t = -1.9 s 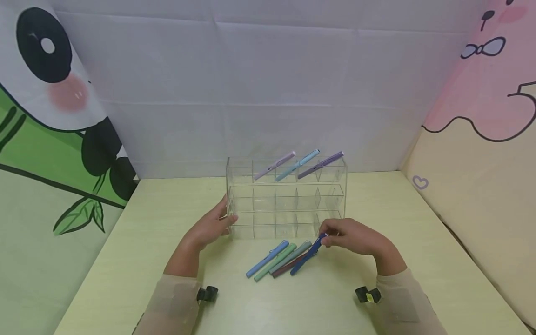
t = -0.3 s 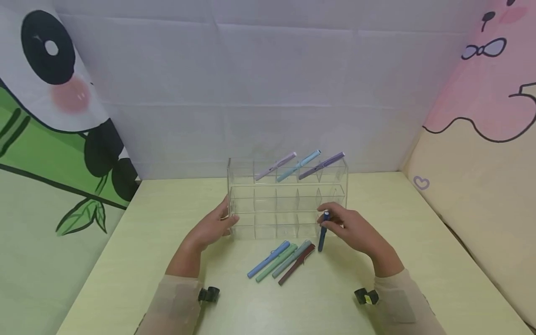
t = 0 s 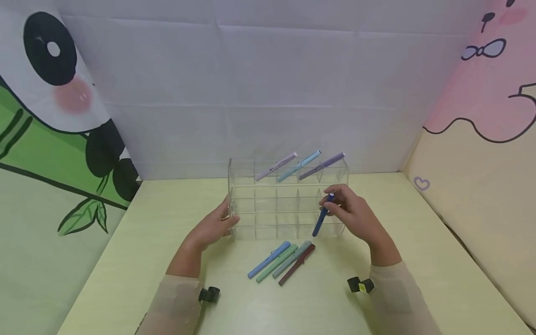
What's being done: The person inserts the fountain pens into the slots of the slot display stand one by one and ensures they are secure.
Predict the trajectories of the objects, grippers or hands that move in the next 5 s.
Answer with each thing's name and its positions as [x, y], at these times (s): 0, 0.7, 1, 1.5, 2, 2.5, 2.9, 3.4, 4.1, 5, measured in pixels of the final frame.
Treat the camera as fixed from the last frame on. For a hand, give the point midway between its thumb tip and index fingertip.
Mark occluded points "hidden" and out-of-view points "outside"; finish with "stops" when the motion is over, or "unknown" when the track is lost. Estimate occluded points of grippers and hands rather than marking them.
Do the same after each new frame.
dark blue fountain pen: [322, 215] [302, 181] [295, 181] [285, 189] [278, 194] stops
right hand: [316, 198] [310, 165] [303, 169] [291, 176] [283, 182] [281, 184] [281, 185] [292, 178] [302, 236] [307, 257]

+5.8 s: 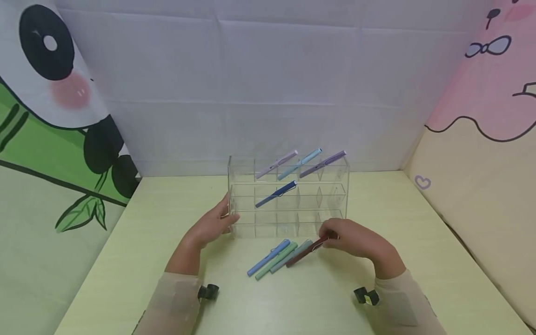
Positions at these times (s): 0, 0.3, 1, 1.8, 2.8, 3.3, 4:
dark red-brown fountain pen: [307, 251] [313, 245] [309, 236] [317, 213] [319, 181] [303, 191] [297, 193]
right hand: [314, 243] [312, 235] [297, 226] [311, 193] [330, 169] [311, 178] [306, 183]

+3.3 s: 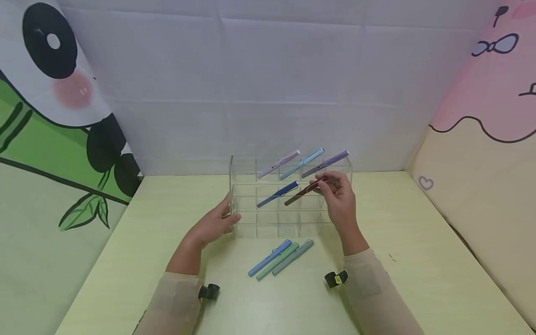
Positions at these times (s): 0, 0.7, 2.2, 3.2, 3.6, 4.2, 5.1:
grey-green fountain pen: [293, 257] [293, 257] [293, 257] [293, 256] [293, 260] [295, 259] [315, 267]
right hand: [314, 178] [308, 183] [315, 210] [298, 248] [302, 252] [307, 253] [310, 236]

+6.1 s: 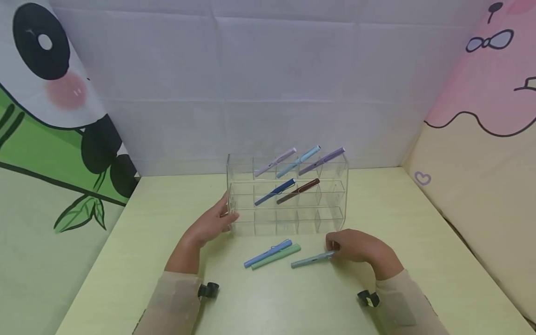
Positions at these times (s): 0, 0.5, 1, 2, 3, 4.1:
grey-green fountain pen: [315, 259] [322, 241] [317, 237] [345, 176] [321, 189] [320, 190]
right hand: [326, 254] [319, 236] [310, 233] [351, 163] [326, 177] [325, 178]

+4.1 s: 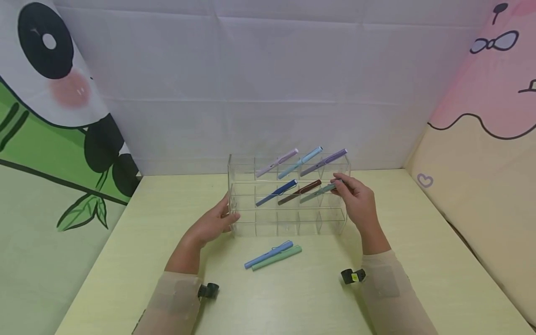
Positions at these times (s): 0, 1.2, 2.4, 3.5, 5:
mint green fountain pen: [277, 258] [277, 258] [277, 257] [293, 244] [295, 205]
right hand: [327, 179] [341, 174] [288, 253] [295, 234] [292, 196]

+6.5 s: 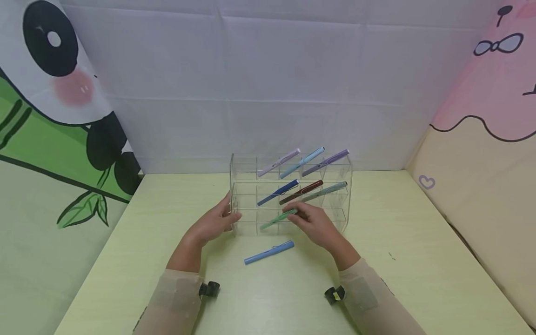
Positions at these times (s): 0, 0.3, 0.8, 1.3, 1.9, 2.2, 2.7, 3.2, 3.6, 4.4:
cornflower blue fountain pen: [270, 252] [270, 252] [270, 252] [270, 252] [270, 252] [270, 253] [270, 251] [281, 245] [297, 239] [304, 228]
right hand: [278, 213] [278, 215] [278, 216] [291, 202] [278, 250] [279, 251] [285, 253] [291, 244] [293, 228] [297, 218]

